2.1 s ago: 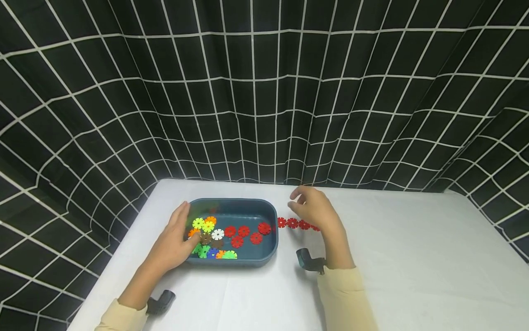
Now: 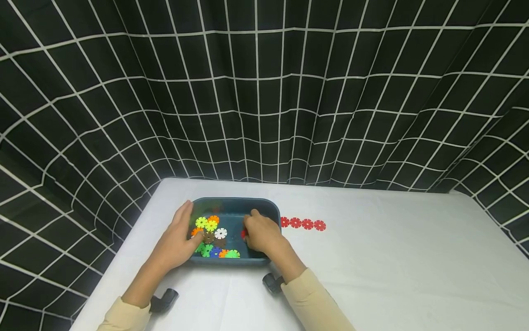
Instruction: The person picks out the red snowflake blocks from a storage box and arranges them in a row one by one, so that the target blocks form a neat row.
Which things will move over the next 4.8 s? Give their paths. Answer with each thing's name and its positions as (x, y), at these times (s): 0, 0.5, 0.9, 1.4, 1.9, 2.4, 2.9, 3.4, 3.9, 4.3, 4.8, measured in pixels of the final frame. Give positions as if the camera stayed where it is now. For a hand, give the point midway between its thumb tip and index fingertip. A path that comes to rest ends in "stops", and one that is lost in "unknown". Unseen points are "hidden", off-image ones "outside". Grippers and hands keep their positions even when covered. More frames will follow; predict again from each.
red snowflake block: (244, 234) (243, 233) (245, 231) (258, 219) (276, 212) (297, 209) (317, 211) (326, 215) (336, 225) stops
right hand: (251, 236) (251, 232) (250, 227) (265, 216) (284, 209) (306, 206) (325, 207) (336, 212) (346, 223) (344, 225) (342, 221)

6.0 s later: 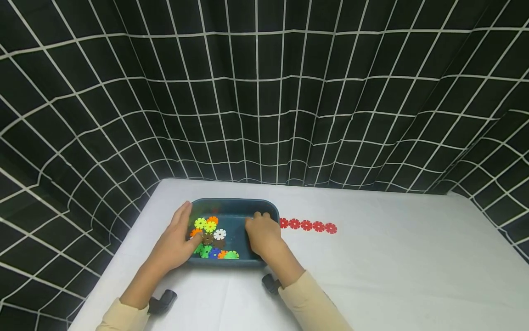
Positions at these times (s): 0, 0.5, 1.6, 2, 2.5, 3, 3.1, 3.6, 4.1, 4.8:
red snowflake block: (249, 229) (246, 228) (259, 212) (264, 210) (265, 210) (270, 209) (271, 209) (279, 208) (292, 206) (316, 209)
right hand: (255, 233) (251, 236) (266, 210) (271, 208) (273, 207) (277, 207) (279, 206) (288, 205) (301, 203) (325, 206)

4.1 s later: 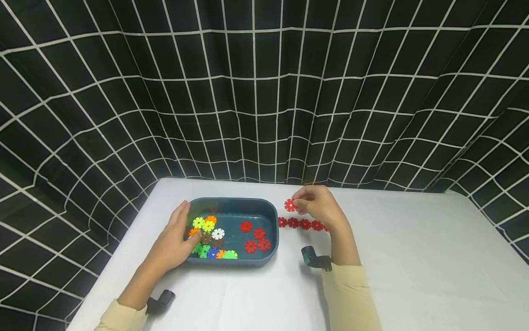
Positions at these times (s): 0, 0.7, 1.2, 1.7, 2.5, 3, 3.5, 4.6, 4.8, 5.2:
red snowflake block: (290, 205) (314, 208) (332, 215) (343, 225) stops
red snowflake block: (246, 227) (246, 227) (246, 227) (246, 227) (246, 227) (246, 227) hidden (242, 237) stops
right hand: (299, 202) (324, 205) (343, 214) (353, 224) (351, 219) (302, 200) (248, 225) (249, 240) (250, 241) (247, 233)

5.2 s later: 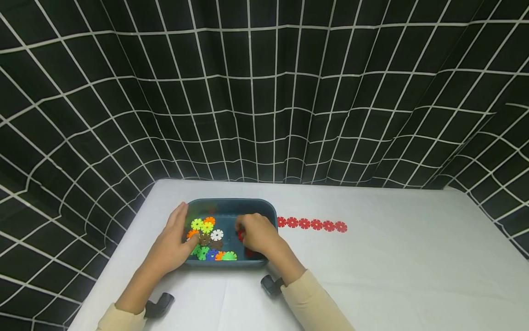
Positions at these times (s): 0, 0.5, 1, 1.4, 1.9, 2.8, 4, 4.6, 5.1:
red snowflake block: (241, 236) (241, 237) (246, 231) (253, 223) (267, 214) (311, 209) (354, 222) (355, 226) (353, 227)
right hand: (246, 234) (245, 233) (251, 227) (261, 220) (276, 212) (319, 206) (362, 219) (363, 224) (363, 224)

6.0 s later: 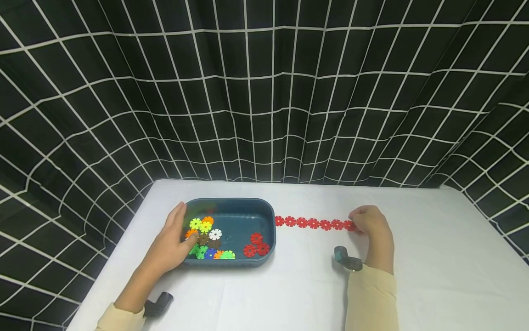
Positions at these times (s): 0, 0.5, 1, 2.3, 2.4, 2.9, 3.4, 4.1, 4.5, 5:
red snowflake block: (250, 250) (250, 250) (250, 250) (239, 257) (236, 253) (235, 234) (234, 236) (238, 236) (236, 231) (243, 226)
right hand: (357, 219) (335, 201) (262, 215) (248, 254) (245, 254) (246, 234) (239, 237) (246, 234) (243, 229) (249, 224)

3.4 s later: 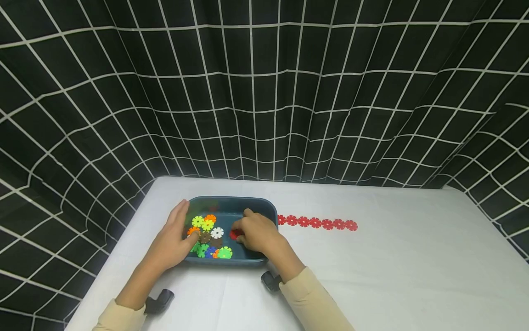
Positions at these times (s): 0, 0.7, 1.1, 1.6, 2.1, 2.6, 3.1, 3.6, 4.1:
red snowflake block: (236, 234) (240, 234) (238, 230) (245, 224) (258, 217) (275, 217) (310, 218) (336, 220) (355, 223)
right hand: (241, 236) (248, 233) (245, 228) (251, 223) (266, 217) (284, 215) (318, 218) (344, 220) (363, 221)

